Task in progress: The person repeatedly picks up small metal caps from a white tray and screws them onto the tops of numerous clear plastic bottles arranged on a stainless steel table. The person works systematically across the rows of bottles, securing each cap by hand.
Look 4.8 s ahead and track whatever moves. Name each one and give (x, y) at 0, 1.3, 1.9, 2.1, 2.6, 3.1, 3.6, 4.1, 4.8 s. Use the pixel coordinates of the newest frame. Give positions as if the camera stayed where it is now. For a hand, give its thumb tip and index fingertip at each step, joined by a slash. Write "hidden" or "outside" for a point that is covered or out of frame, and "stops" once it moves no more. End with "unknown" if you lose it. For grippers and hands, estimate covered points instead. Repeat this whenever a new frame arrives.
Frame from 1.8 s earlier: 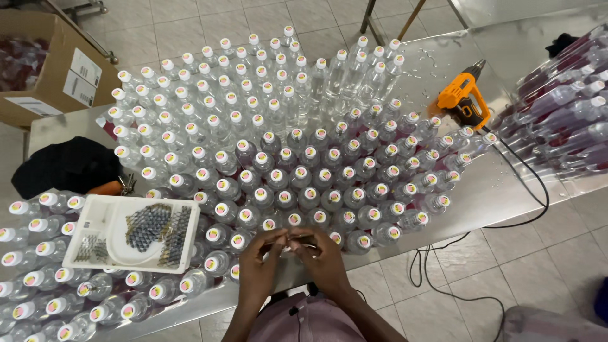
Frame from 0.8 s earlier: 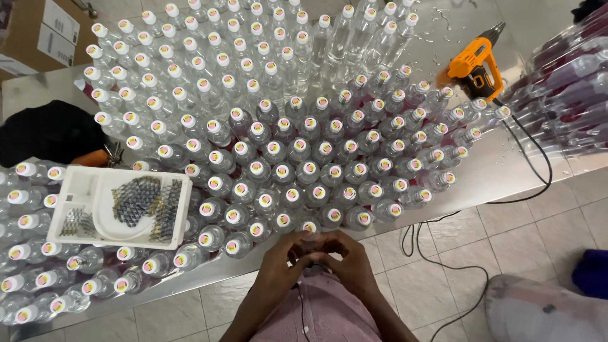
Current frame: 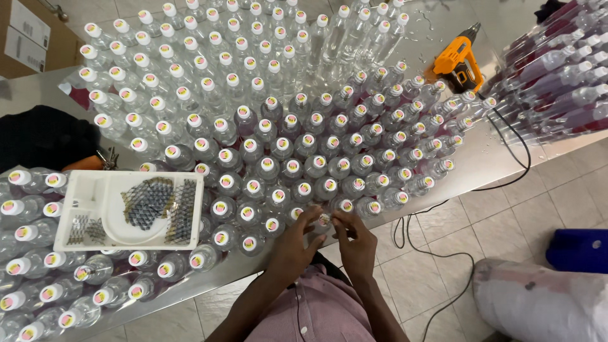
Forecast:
clear printed cap seal band: hidden (146, 202) (155, 207) (233, 218) (303, 225) (303, 187) stops
left hand: (324, 236)/(318, 208) (155, 208)/(138, 191) (165, 207)/(145, 187) (233, 217)/(220, 193) (297, 235)/(292, 210) (306, 204)/(284, 176) (308, 205)/(293, 181) (276, 208)/(262, 185) (128, 221)/(116, 210)
right hand: (335, 222)/(333, 214) (319, 234)/(331, 215) (323, 222)/(330, 204) (284, 230)/(288, 209) (309, 224)/(311, 212) (307, 181)/(302, 174) (312, 194)/(309, 188) (309, 199)/(299, 184) (311, 202)/(313, 186)

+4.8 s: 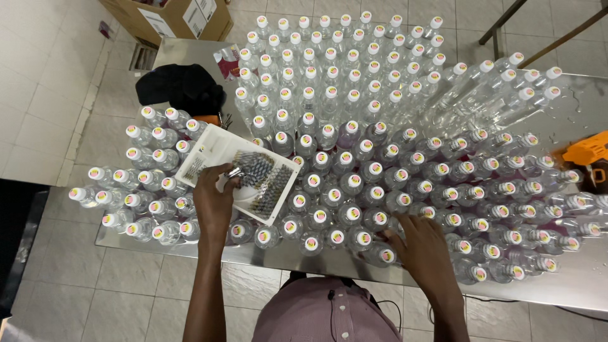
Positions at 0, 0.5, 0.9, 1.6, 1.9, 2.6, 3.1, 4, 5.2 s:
clear printed cap seal band: (233, 173) (271, 188) (306, 198) (383, 172) (381, 170) (382, 169) (384, 169) (378, 168) (378, 168)
clear printed cap seal band: hidden hidden hidden (308, 206) (304, 209) (330, 216) (347, 217) (339, 214) (384, 177)
left hand: (235, 179)/(231, 166) (294, 195)/(270, 163) (305, 211)/(300, 193) (318, 213)/(309, 203) (313, 215)/(305, 207) (339, 220)/(332, 212) (359, 220)/(354, 213) (344, 219)/(341, 209) (326, 220)/(328, 211)
right hand: (388, 233)/(394, 218) (315, 203)/(315, 191) (310, 205)/(312, 198) (385, 179)/(384, 173) (388, 181)/(383, 173) (391, 179)/(384, 169) (396, 185)/(384, 177) (385, 198)/(371, 186) (385, 179)/(388, 175)

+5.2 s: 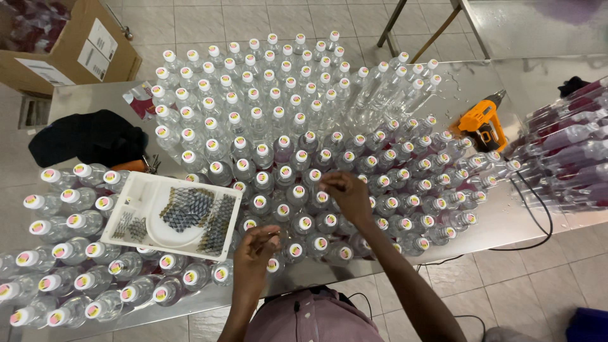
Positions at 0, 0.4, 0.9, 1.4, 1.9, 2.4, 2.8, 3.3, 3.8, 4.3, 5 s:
clear printed cap seal band: (320, 183) (313, 161) (314, 173) (314, 173) hidden hidden hidden hidden hidden hidden hidden
clear printed cap seal band: hidden hidden hidden (172, 215) (195, 233) (257, 239) (267, 220) (296, 145) (299, 149) stops
clear printed cap seal band: hidden hidden hidden hidden hidden hidden (235, 240) (204, 250) (208, 247) (215, 247) (217, 251)
left hand: (275, 240)/(276, 230) (255, 249)/(255, 241) (195, 233)/(195, 227) (179, 221)/(164, 206) (220, 229)/(193, 210) (248, 249)/(247, 238) (244, 237)/(240, 232) (210, 248)/(204, 243) (213, 246)/(207, 240) (220, 245)/(213, 237) (221, 251)/(214, 245)
right hand: (321, 185)/(323, 180) (312, 165)/(310, 156) (317, 179)/(317, 178) (314, 184)/(314, 174) (263, 221)/(262, 209) (262, 237)/(263, 226) (266, 225)/(271, 212) (297, 143)/(295, 138) (301, 145)/(297, 140) (299, 156)/(303, 150) (298, 158)/(293, 145)

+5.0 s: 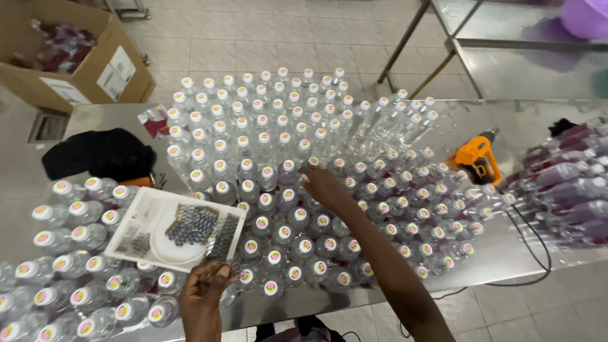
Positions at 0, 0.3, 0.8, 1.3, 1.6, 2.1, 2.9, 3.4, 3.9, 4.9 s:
clear printed cap seal band: (219, 272) (225, 274) (230, 268) (266, 256) (297, 276) (313, 245) (299, 236) (300, 237) (310, 241) (306, 247)
clear printed cap seal band: hidden hidden hidden hidden hidden (259, 275) (293, 265) (294, 263) (305, 275) (284, 255)
left hand: (224, 272)/(217, 266) (224, 275)/(218, 273) (231, 264)/(223, 261) (268, 261)/(259, 252) (294, 281)/(286, 272) (271, 274)/(269, 266) (303, 266)/(295, 242) (306, 261)/(293, 237) (318, 292)/(310, 245) (305, 250)/(302, 238)
right hand: (302, 184)/(298, 172) (307, 184)/(297, 175) (307, 184)/(299, 176) (293, 253)/(292, 235) (301, 282)/(306, 275) (317, 245)/(319, 239) (309, 241)/(303, 231) (308, 234)/(302, 225) (315, 228)/(311, 220) (311, 237)/(306, 228)

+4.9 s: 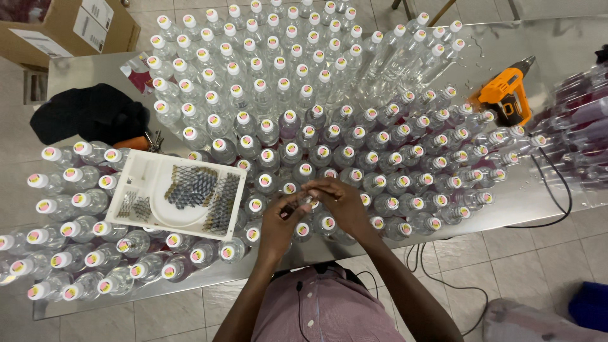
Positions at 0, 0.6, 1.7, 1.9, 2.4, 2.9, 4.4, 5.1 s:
clear printed cap seal band: (309, 201) (301, 192) (308, 200) (307, 201) (311, 202) hidden hidden hidden
clear printed cap seal band: (286, 211) (286, 208) (295, 217) (298, 214) (287, 214) (286, 209) (301, 167) (301, 171)
left hand: (308, 205)/(305, 193) (297, 197)/(294, 186) (304, 209)/(305, 197) (307, 212)/(307, 200) (289, 214)/(292, 193) (287, 218)/(271, 190) (283, 181)/(275, 154) (180, 198)/(162, 182)
right hand: (314, 191)/(308, 182) (313, 186)/(305, 177) (315, 205)/(314, 196) (312, 207)/(314, 197) (312, 210)/(307, 192) (288, 217)/(293, 192) (306, 175)/(305, 166) (302, 183)/(305, 175)

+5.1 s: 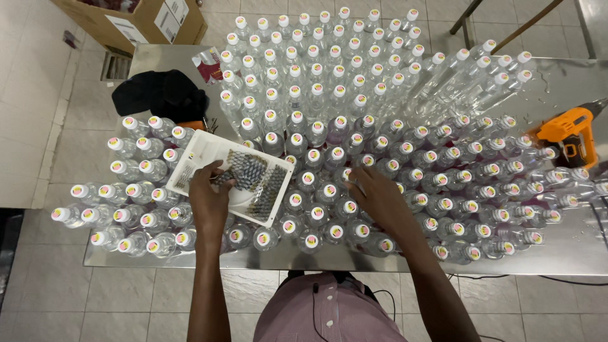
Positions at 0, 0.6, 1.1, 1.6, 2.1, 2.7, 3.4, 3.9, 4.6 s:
clear printed cap seal band: (224, 177) (250, 187) (298, 201) (330, 146) (338, 152) stops
clear printed cap seal band: hidden hidden hidden (259, 193) (256, 197) (262, 201) (306, 181) (340, 112) (343, 121)
left hand: (234, 180)/(221, 162) (267, 186)/(254, 167) (293, 205)/(284, 192) (266, 199)/(255, 190) (261, 202)/(252, 196) (269, 202)/(262, 194) (291, 198)/(285, 191) (253, 212)/(249, 205) (233, 208)/(230, 201)
right hand: (348, 186)/(351, 179) (301, 201)/(301, 189) (302, 203)/(307, 189) (334, 150)/(336, 141) (343, 151)/(337, 142) (338, 164)/(339, 151) (311, 184)/(315, 167) (342, 111)/(339, 103) (340, 125)/(339, 120)

